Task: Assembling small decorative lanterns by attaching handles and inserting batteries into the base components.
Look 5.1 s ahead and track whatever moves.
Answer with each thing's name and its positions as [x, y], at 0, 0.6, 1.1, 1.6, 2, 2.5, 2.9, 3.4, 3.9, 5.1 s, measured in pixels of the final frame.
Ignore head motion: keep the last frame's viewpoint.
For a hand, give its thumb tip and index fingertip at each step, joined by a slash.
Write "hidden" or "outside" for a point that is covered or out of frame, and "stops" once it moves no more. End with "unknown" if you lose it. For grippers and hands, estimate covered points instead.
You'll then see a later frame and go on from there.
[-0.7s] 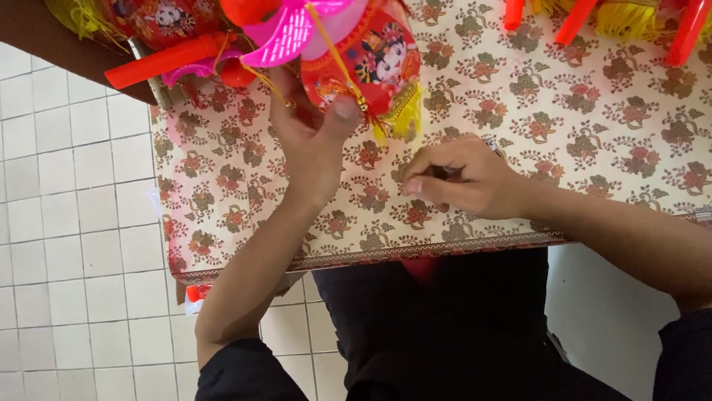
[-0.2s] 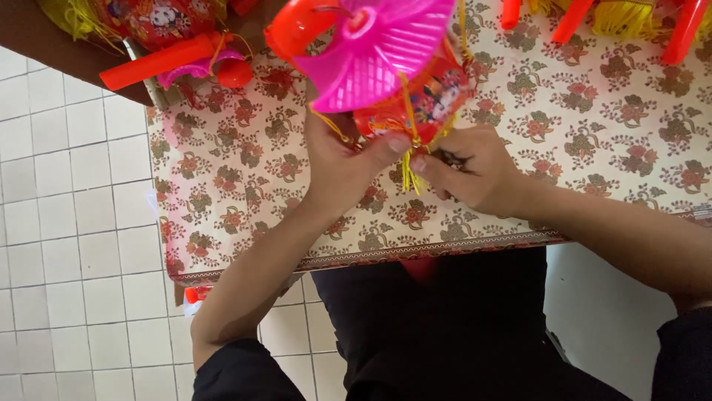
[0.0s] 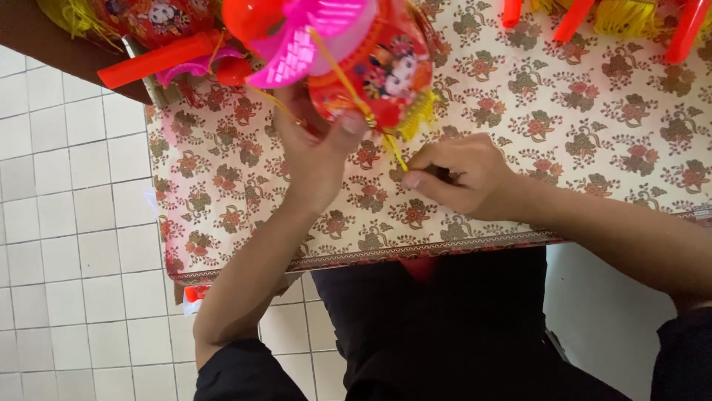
red lantern with pink roof, yellow fringe and orange handle: [358, 58] [377, 90] [353, 84] [355, 63] [377, 71] [364, 59] [406, 77] [353, 52] [369, 69] [346, 145]
left hand: [362, 118]/[326, 61] [349, 156]/[346, 85] [313, 130]/[295, 61] [315, 111]/[301, 46] [360, 136]/[343, 59] [345, 130]/[327, 49] [407, 154]/[367, 77] [355, 125]/[321, 46] [351, 145]/[334, 62] [309, 185]/[280, 142]
right hand: [408, 178]/[413, 183] [425, 143]/[428, 162] [434, 159]/[440, 150] [428, 154]/[439, 168] [420, 178]/[428, 169] [415, 166]/[432, 184] [411, 159]/[431, 164] [406, 164]/[416, 162] [416, 158]/[436, 171] [502, 56]/[461, 58]

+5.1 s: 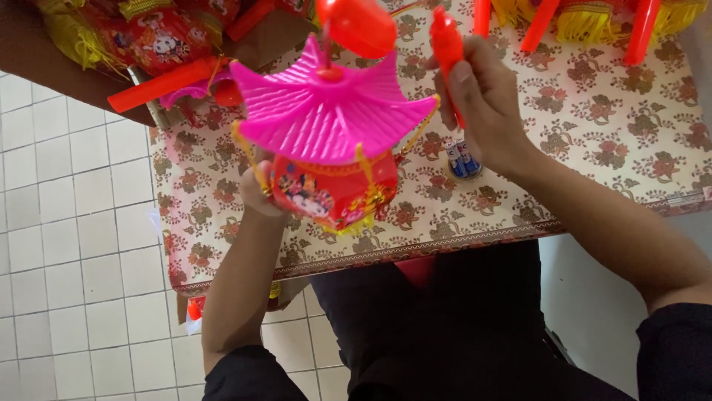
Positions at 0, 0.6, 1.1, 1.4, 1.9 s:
red lantern with pink roof, yellow fringe and orange handle: [332, 150] [329, 114] [341, 105] [350, 94] [376, 63]
left hand: [301, 190]/[272, 151] [299, 147]/[270, 137] [307, 127]/[325, 76] [323, 125]/[334, 70] [371, 102]/[344, 48]
right hand: [462, 65]/[430, 69] [489, 79]/[465, 81] [483, 86]/[465, 91] [464, 81]/[444, 61] [443, 88]/[481, 13]

